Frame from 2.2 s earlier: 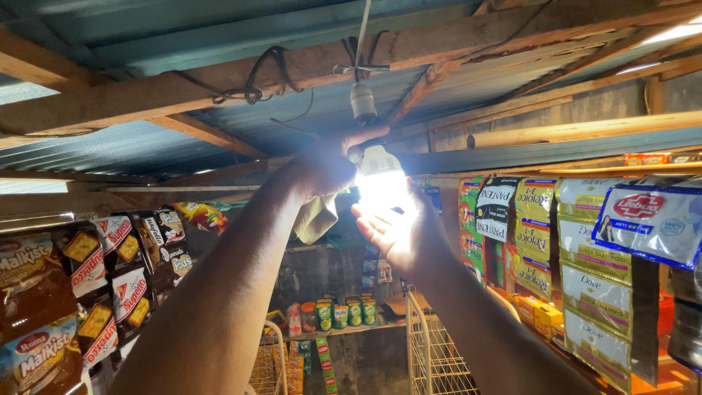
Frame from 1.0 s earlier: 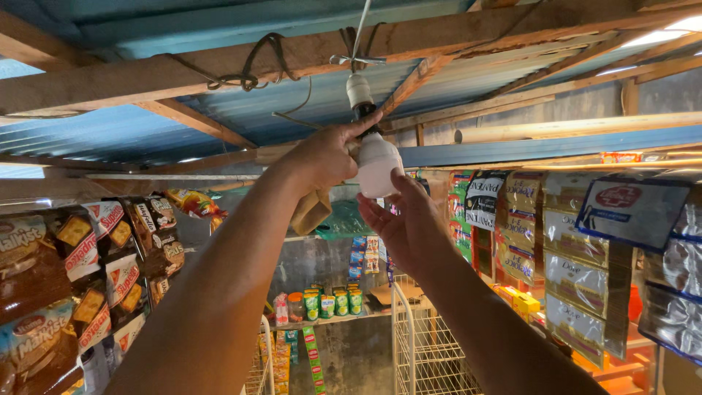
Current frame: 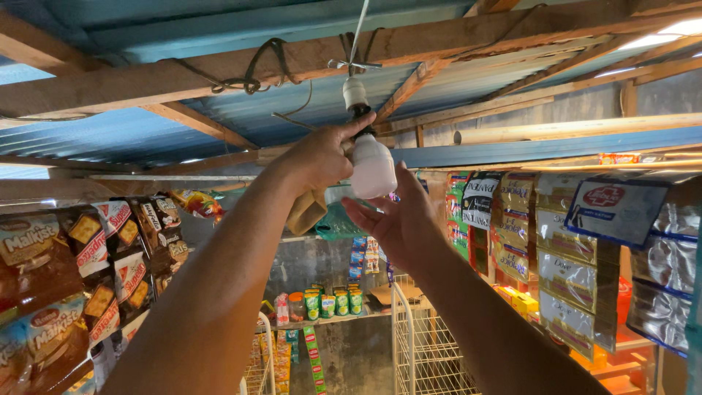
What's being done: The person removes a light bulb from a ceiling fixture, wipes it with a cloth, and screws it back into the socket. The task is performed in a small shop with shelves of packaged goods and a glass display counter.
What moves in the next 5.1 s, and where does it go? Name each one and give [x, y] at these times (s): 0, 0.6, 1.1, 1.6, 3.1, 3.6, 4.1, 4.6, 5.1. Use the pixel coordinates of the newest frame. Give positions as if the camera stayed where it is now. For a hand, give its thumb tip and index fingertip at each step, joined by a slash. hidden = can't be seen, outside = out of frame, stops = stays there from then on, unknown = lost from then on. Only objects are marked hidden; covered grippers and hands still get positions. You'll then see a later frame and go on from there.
large white cylindrical light bulb: [372, 168] [372, 165] [370, 164] [370, 164] [360, 246] [380, 348] outside outside outside
left hand: [344, 173]/[372, 116] [341, 170]/[372, 112] [340, 169]/[372, 111] [340, 168]/[371, 114] [328, 261]/[329, 212] [361, 376]/[349, 325] outside outside outside
right hand: [401, 169]/[375, 174] [361, 182]/[387, 169] [377, 165]/[382, 165] [372, 163]/[367, 166] [346, 272]/[360, 243] [366, 384]/[390, 330] outside outside outside

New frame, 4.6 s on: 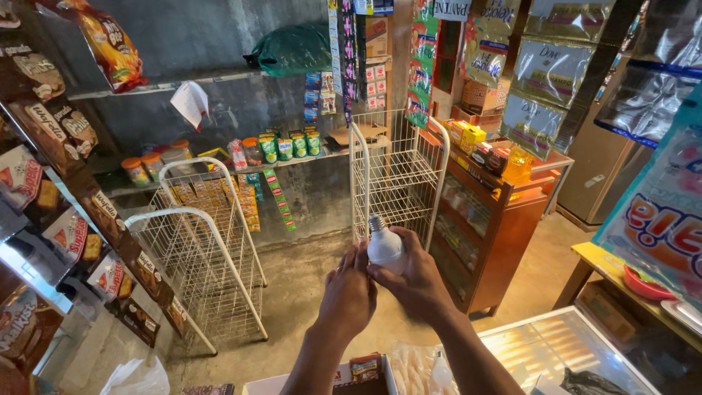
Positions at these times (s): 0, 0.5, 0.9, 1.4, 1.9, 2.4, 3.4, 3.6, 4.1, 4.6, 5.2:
large white cylindrical light bulb: [385, 246] [389, 260] [393, 268] [404, 272] [417, 272] [440, 293] [457, 326] [455, 327] [455, 329] [476, 351] [451, 378]
left hand: [371, 281]/[360, 239] [371, 292]/[364, 254] [372, 300]/[366, 259] [374, 302]/[371, 266] [380, 308]/[378, 272] [407, 318]/[404, 282] [429, 357]/[427, 317] [428, 357]/[426, 319] [426, 363]/[424, 325] [425, 381]/[421, 345] [421, 391]/[414, 357]
right hand: [373, 271]/[392, 232] [377, 286]/[396, 248] [380, 294]/[399, 257] [388, 296]/[411, 262] [402, 295]/[424, 262] [423, 314]/[449, 285] [440, 345]/[463, 315] [438, 346]/[459, 318] [439, 345]/[459, 324] [465, 349]/[482, 345] [436, 385]/[460, 369]

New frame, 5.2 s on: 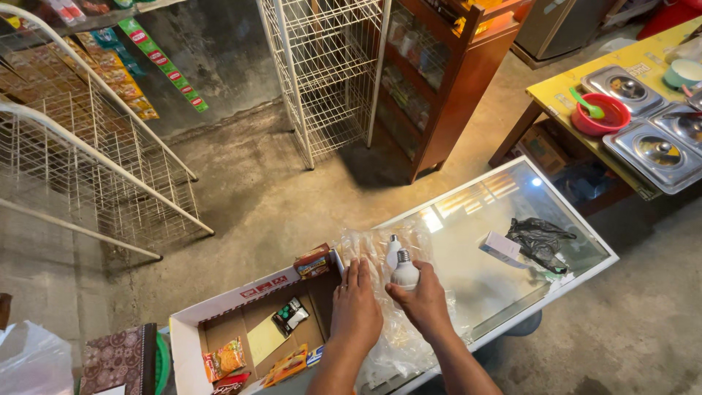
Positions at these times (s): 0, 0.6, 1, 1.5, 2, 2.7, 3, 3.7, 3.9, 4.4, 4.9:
large white cylindrical light bulb: [405, 273] [390, 286] [383, 270] [381, 268] [376, 266] [387, 261] [395, 262] [392, 262] [395, 262] [403, 264] [415, 254]
small round white light bulb: [394, 252] [394, 252] [394, 252] [394, 252] [393, 248] [410, 255] [414, 256] [404, 261] [395, 267] [392, 273] [397, 263]
left hand: [371, 297]/[361, 260] [372, 301]/[364, 273] [371, 296]/[369, 268] [374, 287]/[370, 265] [372, 301]/[374, 266] [390, 294]/[388, 261] [395, 297]/[396, 269] [388, 299]/[386, 272] [387, 294]/[381, 256] [388, 295]/[390, 261] [394, 283]/[406, 257]
right hand: [388, 284]/[415, 261] [379, 300]/[401, 284] [374, 281]/[397, 271] [378, 282]/[394, 263] [390, 261]/[391, 247] [401, 263]/[408, 251] [403, 268]/[408, 253] [396, 268]/[414, 250] [388, 277]/[400, 258] [397, 292]/[396, 262] [409, 281]/[407, 249]

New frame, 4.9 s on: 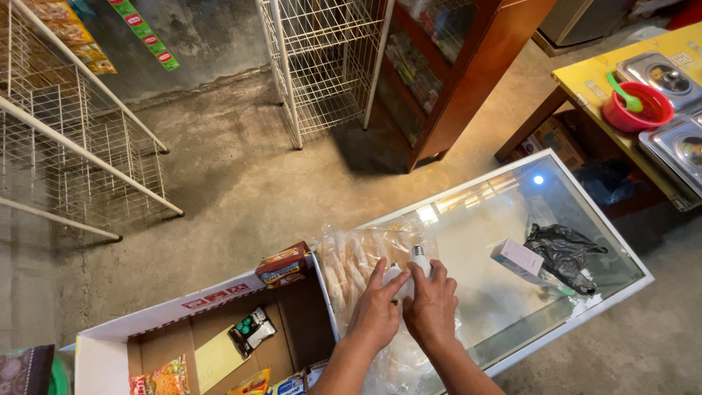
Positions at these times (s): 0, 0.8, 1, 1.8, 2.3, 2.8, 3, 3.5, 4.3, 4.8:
large white cylindrical light bulb: [420, 268] [409, 265] [390, 255] [300, 185] [134, 94] hidden hidden hidden hidden hidden
olive-khaki cloth: hidden hidden [362, 303] [257, 247] outside hidden hidden hidden hidden hidden
left hand: [390, 306]/[408, 272] [366, 307]/[376, 282] [359, 298]/[364, 272] [279, 173]/[293, 174] outside unknown
right hand: [410, 303]/[410, 260] [404, 281]/[413, 246] [388, 273]/[396, 238] [288, 201]/[332, 142] [119, 56]/outside unknown

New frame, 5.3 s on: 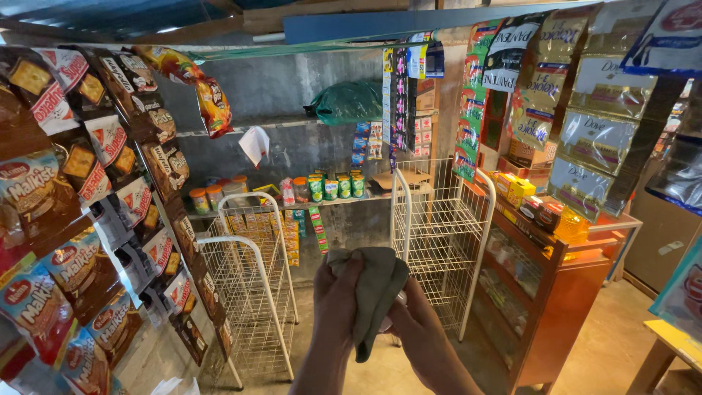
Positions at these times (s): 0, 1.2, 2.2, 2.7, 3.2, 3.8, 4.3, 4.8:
large white cylindrical light bulb: [393, 312] [402, 315] [402, 286] [402, 269] [375, 202] [396, 184] [397, 197] [391, 182]
olive-khaki cloth: [374, 290] [379, 295] [391, 285] [375, 272] [381, 260] [378, 235] [366, 216] [348, 201]
left hand: [356, 255]/[358, 255] [363, 257]/[364, 258] [376, 252]/[370, 239] [342, 242]/[366, 236] [354, 234]/[367, 226] [348, 208]/[359, 199] [327, 191]/[358, 186] [353, 192]/[346, 176]
right hand: [393, 296]/[382, 275] [412, 288]/[384, 299] [409, 290]/[408, 272] [399, 273]/[399, 261] [408, 257]/[399, 235] [390, 237]/[395, 206] [390, 229]/[404, 186] [378, 203]/[394, 166]

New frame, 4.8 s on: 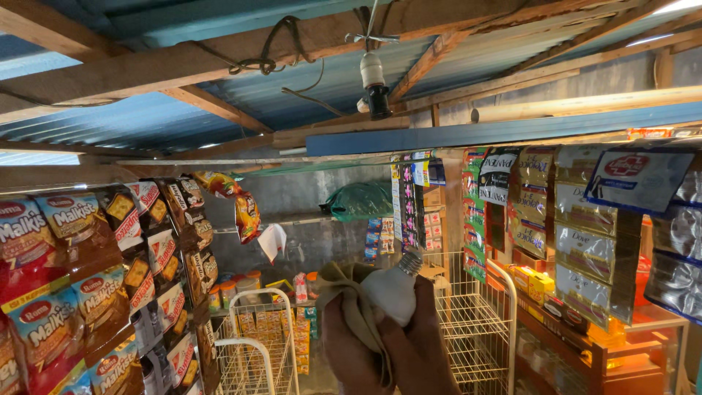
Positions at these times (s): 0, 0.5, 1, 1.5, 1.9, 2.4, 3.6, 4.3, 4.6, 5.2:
large white cylindrical light bulb: [392, 292] [396, 284] [398, 264] [371, 222] [360, 198] [351, 168] [363, 137] [364, 141] [360, 145] [357, 143]
olive-khaki cloth: [355, 307] [358, 304] [374, 302] [388, 293] [389, 257] [413, 218] [397, 101] [404, 101] [395, 116] [386, 122]
left hand: [360, 299]/[354, 285] [344, 290]/[353, 285] [357, 283]/[353, 262] [400, 230]/[360, 205] [385, 192]/[368, 182] [379, 171]/[359, 154] [377, 141]/[368, 90] [380, 148]/[373, 96] [376, 151]/[373, 102] [371, 152]/[364, 103]
right hand: [381, 311]/[394, 277] [394, 291]/[395, 278] [391, 262]/[404, 246] [396, 234]/[389, 209] [407, 224]/[395, 213] [436, 184]/[428, 183] [394, 87]/[403, 87] [409, 80]/[408, 85] [396, 86]/[379, 88] [390, 100]/[389, 96]

